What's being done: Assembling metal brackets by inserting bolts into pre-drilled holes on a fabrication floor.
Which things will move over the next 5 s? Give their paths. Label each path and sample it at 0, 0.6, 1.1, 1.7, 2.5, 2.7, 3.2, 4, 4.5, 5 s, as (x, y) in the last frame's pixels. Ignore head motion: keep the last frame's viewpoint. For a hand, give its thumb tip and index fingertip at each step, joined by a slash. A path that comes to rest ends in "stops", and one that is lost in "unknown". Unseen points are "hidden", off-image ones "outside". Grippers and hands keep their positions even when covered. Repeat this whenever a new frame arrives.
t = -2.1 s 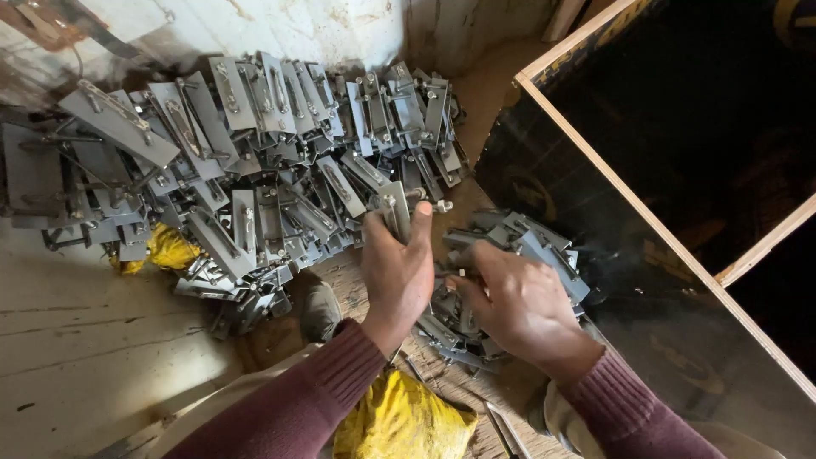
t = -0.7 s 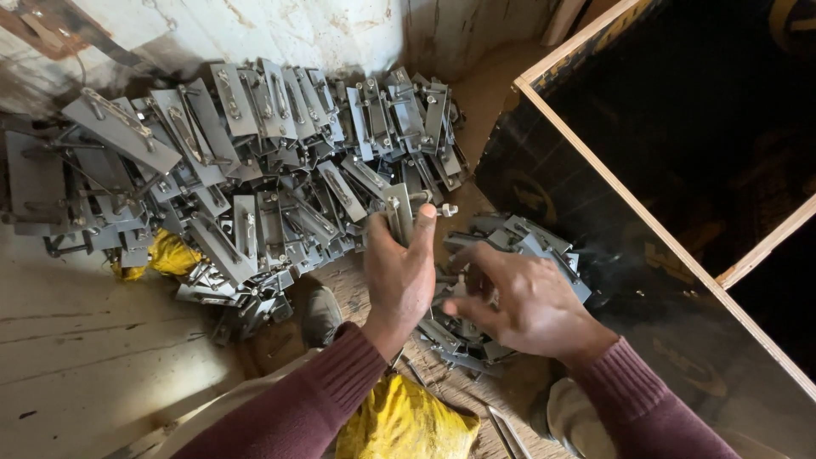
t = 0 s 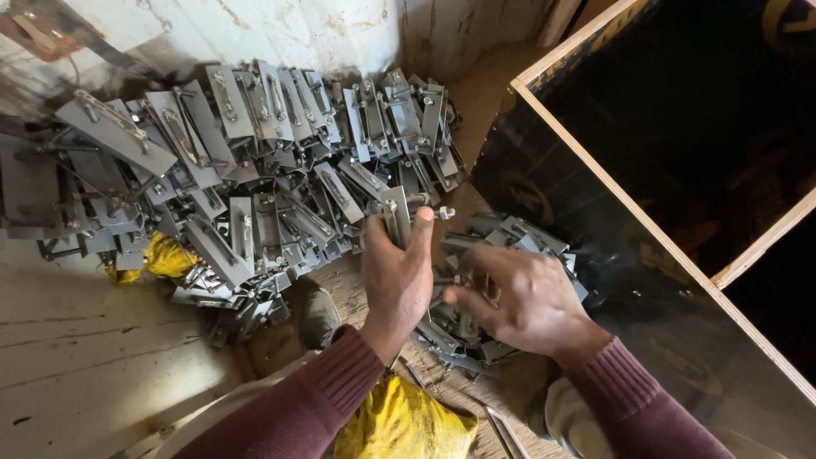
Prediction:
grey metal angle bracket with bolts: (407, 246) (407, 246) (446, 267) (453, 278) (451, 314) (443, 307) (445, 311) (406, 288) (386, 287) (384, 284)
left hand: (432, 211)/(407, 224) (425, 208)/(395, 223) (450, 213)/(467, 254) (459, 216)/(476, 263) (451, 239)/(481, 279) (450, 240)/(467, 282) (446, 249)/(474, 282) (379, 227)/(420, 250) (343, 221)/(360, 213) (341, 218)/(384, 239)
right hand: (449, 291)/(465, 285) (471, 276)/(481, 305) (474, 251)/(480, 207) (478, 249)/(485, 238) (473, 272)/(476, 272) (479, 269)/(476, 261) (471, 272)/(473, 262) (454, 318)/(457, 306) (438, 350)/(444, 330) (438, 343)/(439, 325)

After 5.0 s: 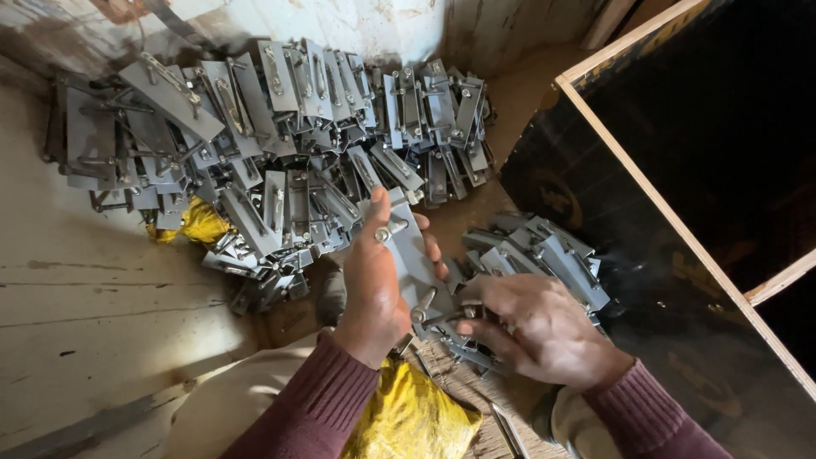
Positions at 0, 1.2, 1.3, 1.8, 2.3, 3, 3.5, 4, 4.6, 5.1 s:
grey metal angle bracket with bolts: (413, 264) (419, 266) (422, 268) (419, 267) (424, 270) (462, 272) (437, 289) hidden hidden hidden
left hand: (379, 195)/(417, 220) (388, 204)/(413, 211) (393, 204)/(403, 193) (386, 200)/(421, 220) (395, 206)/(437, 236) (430, 234)/(450, 246) (390, 281)/(402, 259) (344, 250)/(358, 239) (374, 256)/(384, 247) (377, 244)/(387, 240)
right hand: (462, 325)/(463, 309) (469, 324)/(494, 336) (471, 326)/(482, 335) (465, 320)/(489, 337) (467, 292)/(461, 258) (457, 297)/(467, 243) (432, 296)/(431, 291) (404, 249)/(416, 244) (390, 162)/(403, 137) (416, 181)/(417, 177)

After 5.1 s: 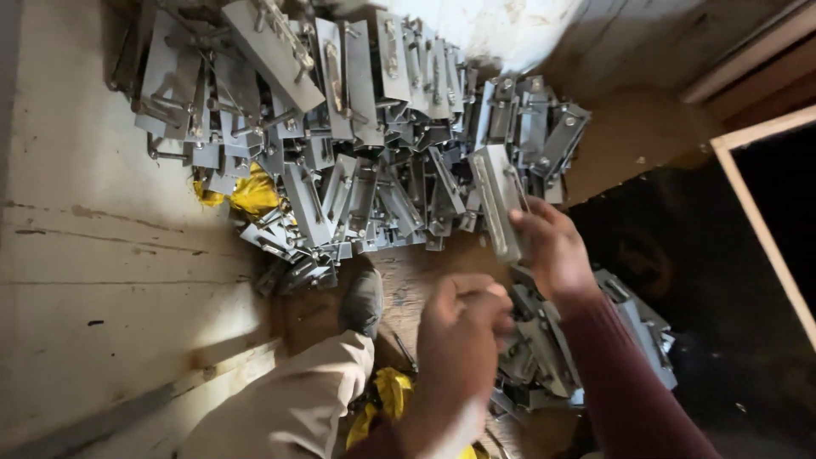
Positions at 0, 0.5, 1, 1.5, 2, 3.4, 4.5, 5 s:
grey metal angle bracket with bolts: (500, 201) (547, 282) (575, 308) (639, 360) (632, 373) (615, 369) (608, 363) (579, 344)
left hand: (496, 292)/(500, 286) (614, 276)/(527, 249) (616, 308)/(573, 282) (654, 310)/(659, 297) (688, 330)/(653, 319) (649, 319)/(627, 312) (648, 319)/(627, 310) (593, 276)/(594, 280)
right hand: (514, 212)/(508, 205) (539, 339)/(557, 318) (595, 396)/(614, 334) (720, 357)/(735, 297) (719, 335)/(665, 366) (695, 331)/(657, 364) (662, 355)/(639, 375) (650, 385)/(643, 405)

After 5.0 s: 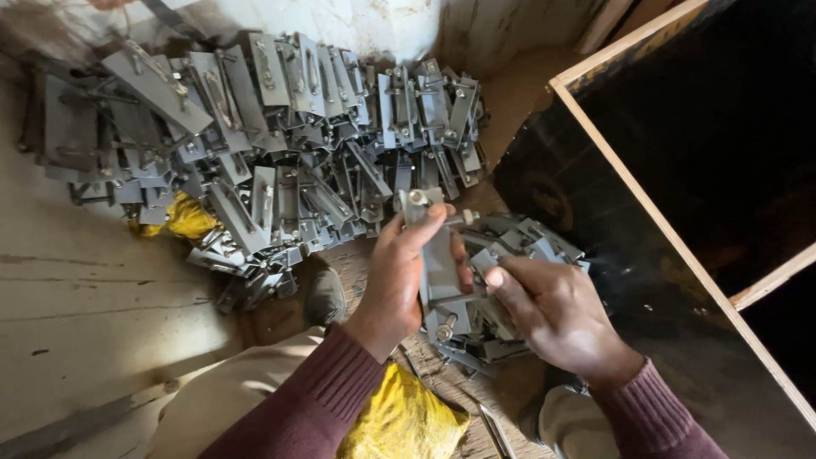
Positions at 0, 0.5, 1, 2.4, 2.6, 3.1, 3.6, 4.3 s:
grey metal angle bracket with bolts: (440, 268) (434, 268) (445, 269) (467, 272) stops
left hand: (440, 209)/(449, 214) (435, 210)/(445, 225) (440, 213)/(452, 217) (479, 269)/(467, 252) (481, 265)/(468, 254) (491, 268)/(473, 254) (501, 269)/(479, 253) (497, 267)/(474, 248)
right hand: (489, 284)/(502, 306) (473, 313)/(479, 290) (488, 299)/(499, 314) (498, 252)/(510, 269) (498, 260)/(504, 254) (496, 255)/(509, 266) (505, 242)/(501, 306) (502, 247)/(495, 307)

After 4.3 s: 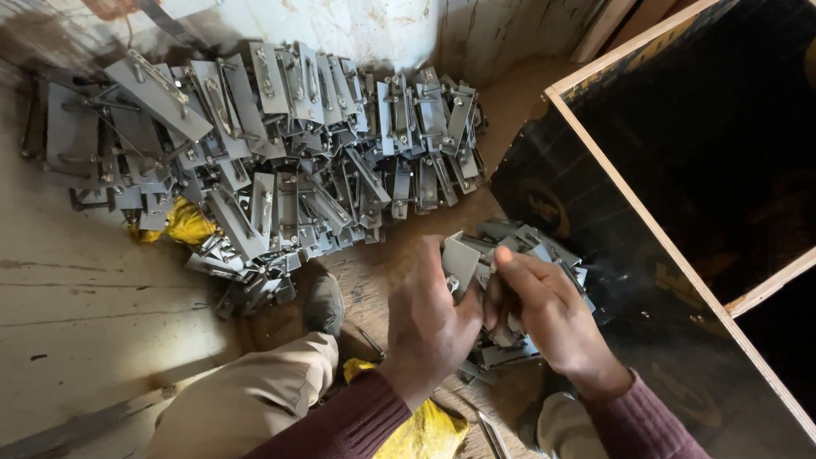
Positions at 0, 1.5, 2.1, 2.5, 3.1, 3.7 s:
grey metal angle bracket with bolts: (463, 278) (402, 275) (401, 275) (403, 274) (421, 272) (447, 278)
left hand: (491, 274)/(468, 255) (421, 237)/(405, 237) (417, 237)/(375, 234) (418, 236)/(363, 236) (424, 227)/(423, 232) (428, 228)/(468, 237)
right hand: (496, 254)/(489, 313) (452, 321)/(474, 328) (458, 320)/(466, 317) (451, 323)/(459, 319) (484, 288)/(483, 336) (489, 260)/(482, 273)

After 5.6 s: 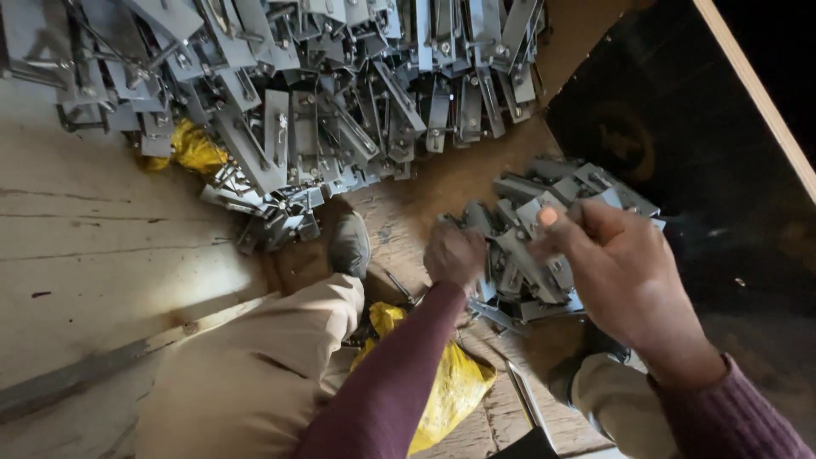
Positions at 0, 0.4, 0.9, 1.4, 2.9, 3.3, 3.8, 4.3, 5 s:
grey metal angle bracket with bolts: (425, 32) (425, 32) (429, 2) (435, 54) (797, 129) outside (581, 259) (611, 235) (528, 184)
left hand: (469, 228)/(468, 240) (418, 122)/(418, 123) (415, 57)/(414, 54) (434, 95)/(437, 90) (559, 176)/(580, 152) (672, 153)/(567, 129) (499, 143)/(499, 142) (482, 148)/(524, 169) (472, 138)/(510, 150)
right hand: (543, 212)/(539, 247) (516, 241)/(519, 238) (488, 255)/(497, 249) (491, 250)/(498, 248) (624, 146)/(635, 130) (544, 215)/(565, 192) (702, 150)/(688, 142) (725, 137)/(703, 137) (694, 147)/(674, 160)

